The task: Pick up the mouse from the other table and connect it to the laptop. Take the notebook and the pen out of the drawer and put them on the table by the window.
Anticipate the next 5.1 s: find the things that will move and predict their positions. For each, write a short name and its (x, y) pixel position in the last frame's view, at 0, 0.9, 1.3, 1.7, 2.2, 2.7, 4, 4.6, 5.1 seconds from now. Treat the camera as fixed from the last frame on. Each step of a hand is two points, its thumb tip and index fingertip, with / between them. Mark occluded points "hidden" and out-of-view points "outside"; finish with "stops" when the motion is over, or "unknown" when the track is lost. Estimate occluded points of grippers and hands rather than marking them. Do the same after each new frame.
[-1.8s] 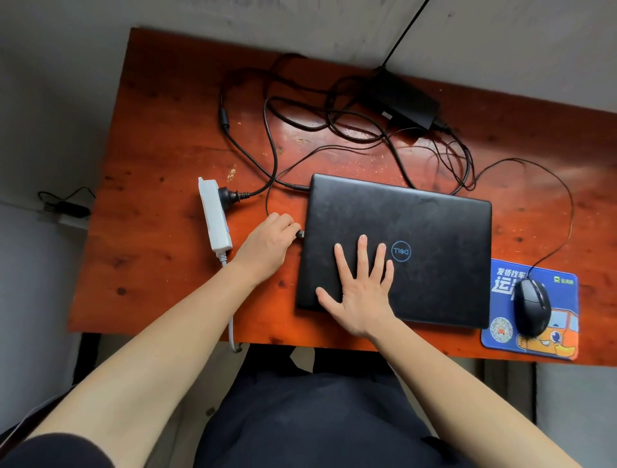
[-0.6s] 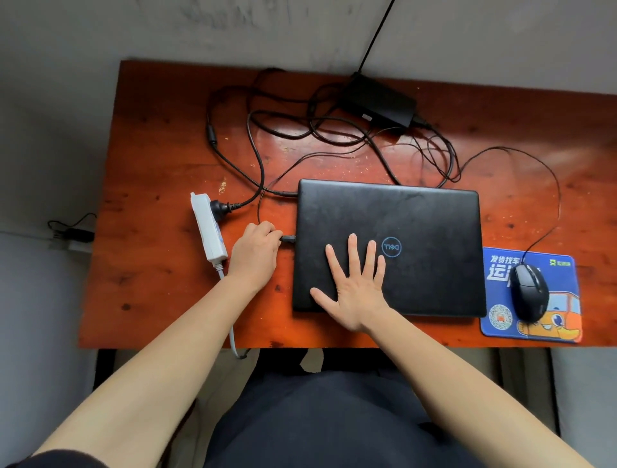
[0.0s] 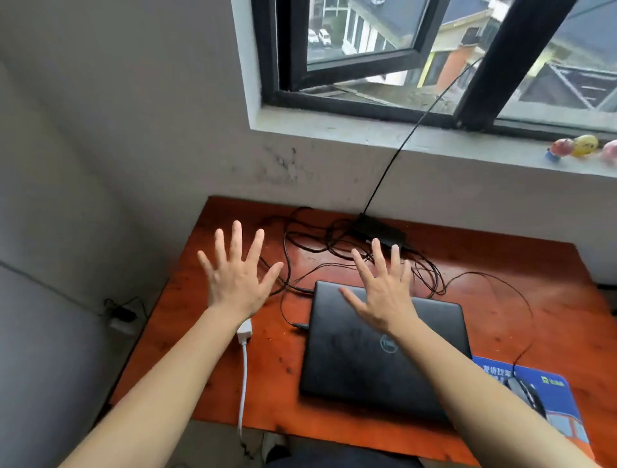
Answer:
right hand: (342, 286)/(355, 253) outside unknown

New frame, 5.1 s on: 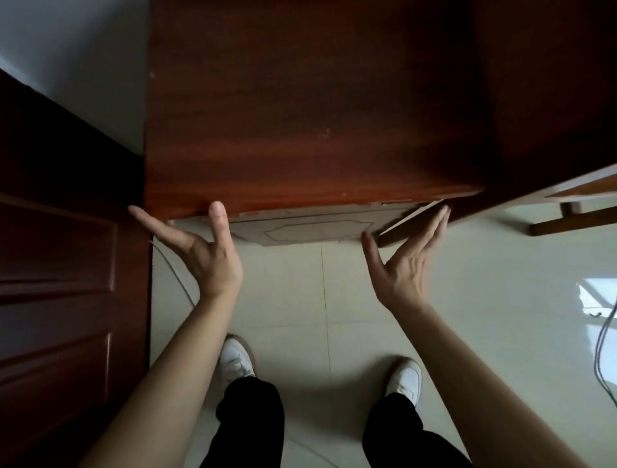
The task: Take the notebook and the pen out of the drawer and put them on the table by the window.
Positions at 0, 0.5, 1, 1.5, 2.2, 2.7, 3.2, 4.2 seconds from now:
wooden drawer: (308, 211) (308, 211) (326, 229) (322, 254) (318, 259) stops
gray ring-bound notebook: hidden hidden hidden (311, 236) (311, 236) (302, 236) (369, 313) (331, 137)
left hand: (211, 201)/(144, 213) (225, 217)/(207, 210) (242, 245)/(215, 250) (247, 283)/(221, 278) (277, 287)/(231, 250) (266, 232)/(221, 228) (232, 281)/(188, 271) (238, 289)/(210, 280)
right hand: (365, 233)/(441, 209) (387, 219)/(426, 199) (395, 242)/(436, 217) (393, 273)/(413, 269) (384, 266)/(423, 234) (365, 237)/(365, 250) (465, 335)/(452, 357) (355, 273)/(355, 257)

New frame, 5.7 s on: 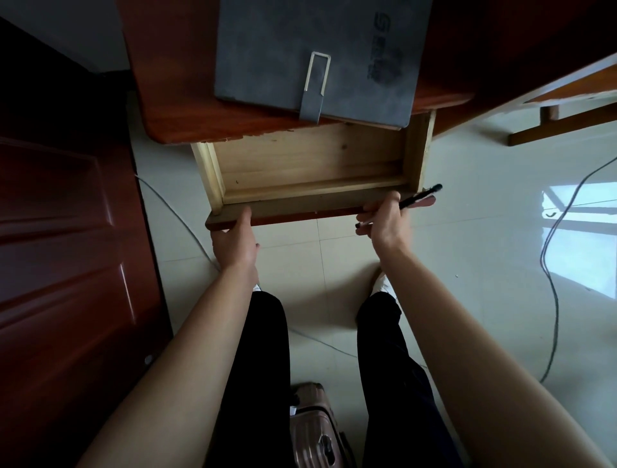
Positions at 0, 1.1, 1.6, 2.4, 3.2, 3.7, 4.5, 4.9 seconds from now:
wooden drawer: (313, 176) (314, 118) (285, 138) (285, 138) (285, 138) hidden hidden hidden
gray ring-bound notebook: (322, 48) (322, 48) (322, 48) (362, 114) (497, 241) hidden hidden hidden
black pen: (400, 205) (419, 140) (392, 140) (499, 171) outside hidden hidden hidden
left hand: (248, 208)/(236, 218) (249, 156)/(243, 145) (228, 124)/(228, 124) (311, 94)/(255, 58) (510, 184)/(478, 185) unknown
right hand: (392, 197)/(363, 211) (388, 140)/(392, 116) (369, 116)/(355, 115) (463, 142)/(443, 133) outside unknown

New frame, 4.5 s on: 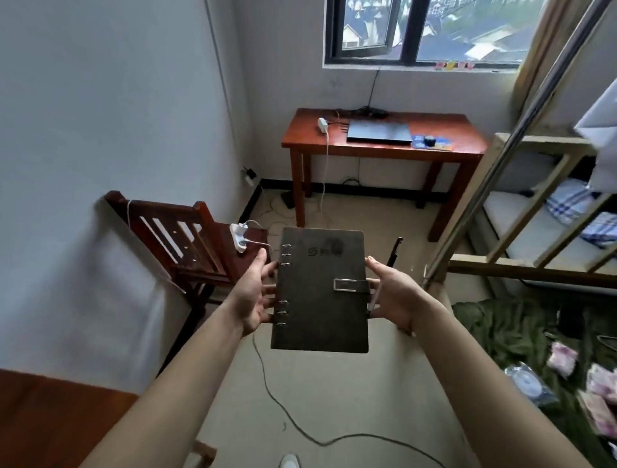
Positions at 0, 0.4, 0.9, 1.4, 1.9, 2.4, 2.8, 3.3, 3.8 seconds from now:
gray ring-bound notebook: (321, 290) (363, 188) (388, 120) (393, 99) (435, 93) (462, 102) (460, 116) stops
black pen: (386, 275) (412, 188) (421, 120) (420, 100) (459, 98) (480, 105) (475, 120) (469, 123) (454, 116)
left hand: (263, 250)/(285, 261) (327, 156)/(339, 173) (360, 102)/(370, 112) (376, 85)/(381, 96) (424, 80)/(427, 88) (447, 94)/(452, 98) (448, 106)/(452, 110) (448, 109)/(457, 112) (434, 111)/(426, 117)
right hand: (365, 257)/(349, 264) (399, 174)/(383, 183) (411, 111)/(398, 121) (413, 93)/(403, 102) (453, 92)/(445, 100) (474, 100)/(468, 106) (470, 114)/(468, 121) (465, 117)/(464, 124) (450, 114)/(450, 119)

